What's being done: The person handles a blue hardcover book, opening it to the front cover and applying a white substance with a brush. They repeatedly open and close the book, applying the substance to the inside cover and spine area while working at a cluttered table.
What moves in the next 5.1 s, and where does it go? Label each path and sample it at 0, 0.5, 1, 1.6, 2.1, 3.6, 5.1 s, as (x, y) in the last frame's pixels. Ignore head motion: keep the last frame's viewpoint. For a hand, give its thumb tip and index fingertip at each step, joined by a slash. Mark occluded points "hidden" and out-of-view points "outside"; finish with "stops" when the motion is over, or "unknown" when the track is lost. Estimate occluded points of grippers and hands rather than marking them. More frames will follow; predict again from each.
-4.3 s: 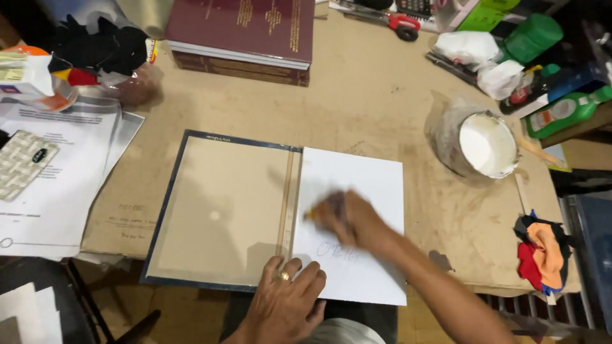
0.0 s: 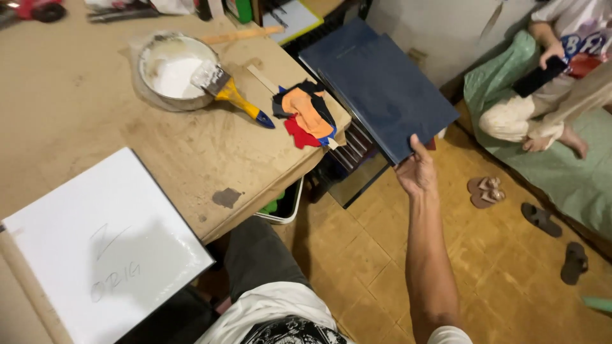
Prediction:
blue hardcover book with gold lettering: (397, 96) (450, 129) (296, 210) (308, 263) (409, 117) (349, 81) (320, 104)
right hand: (414, 130)/(408, 132) (432, 204)/(434, 187) (394, 236)/(408, 210) (362, 279)/(382, 241) (470, 164)/(475, 144) (366, 108)/(378, 94) unknown

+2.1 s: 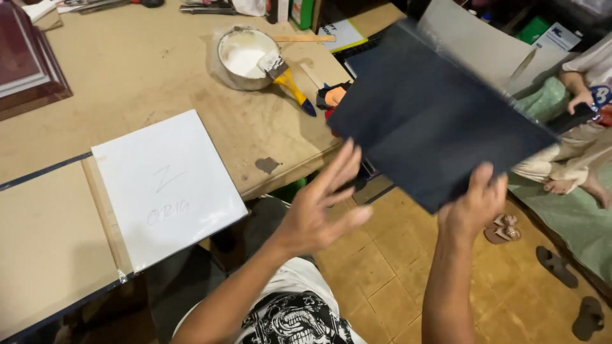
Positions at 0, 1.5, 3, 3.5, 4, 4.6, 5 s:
blue hardcover book case with gold lettering: (91, 225) (91, 225) (91, 225) (91, 225) (76, 222) (154, 174) (174, 172)
blue hardcover book with gold lettering: (438, 117) (385, 92) stops
left hand: (363, 215)/(349, 147) (197, 329)/(175, 310) (187, 323)/(179, 302) (124, 299)/(102, 291) (47, 299)/(51, 295) (147, 273)/(149, 260) (180, 246)/(204, 244)
right hand: (486, 165)/(493, 152) (397, 119)/(410, 108) unknown

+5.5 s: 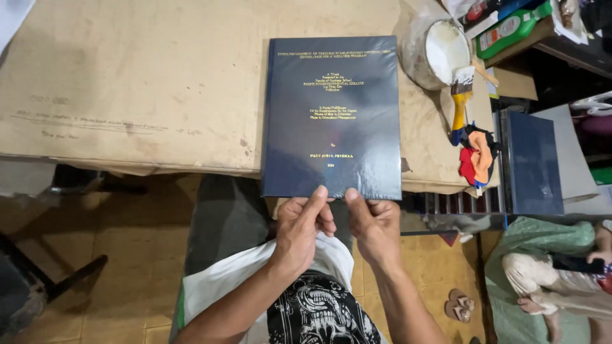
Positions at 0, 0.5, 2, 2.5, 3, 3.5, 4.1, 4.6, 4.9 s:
blue hardcover book case with gold lettering: (332, 117) (330, 117) (339, 132) (332, 159) (349, 120) (337, 123) (328, 140) (330, 139) (333, 149)
left hand: (326, 188)/(332, 212) (321, 190)/(331, 208) (278, 195)/(277, 193) (300, 183)/(296, 181) (293, 173)/(285, 180) (290, 166)/(292, 168) (289, 165)/(287, 174) (312, 172)/(300, 184) (295, 181)/(297, 171)
right hand: (350, 187)/(355, 221) (390, 193)/(386, 209) (390, 176)/(381, 159) (385, 200)/(385, 181) (393, 203)/(391, 189) (407, 201)/(399, 192) (401, 199)/(394, 200) (398, 195)/(391, 193) (396, 201)/(383, 198)

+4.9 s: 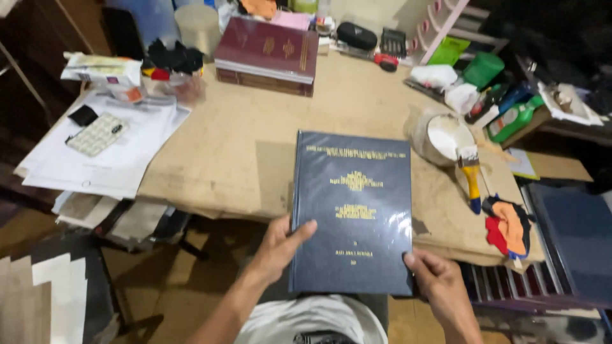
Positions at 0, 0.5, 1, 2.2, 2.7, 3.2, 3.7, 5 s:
blue hardcover book case with gold lettering: (352, 210) (367, 191) (331, 180) (305, 173) (308, 169) (310, 179) (311, 186) (304, 183)
left hand: (314, 224)/(318, 220) (336, 199)/(340, 195) (330, 229)/(302, 185) (276, 214)/(278, 220) (275, 216)/(279, 218) (256, 217)/(253, 205) (231, 229)/(249, 253) (341, 179)/(319, 174)
right hand: (409, 256)/(398, 254) (423, 225)/(418, 213) (367, 190)/(359, 178) (379, 229)/(374, 233) (388, 188)/(386, 190) (434, 196)/(431, 201) (421, 217)/(423, 225) (420, 214)/(416, 205)

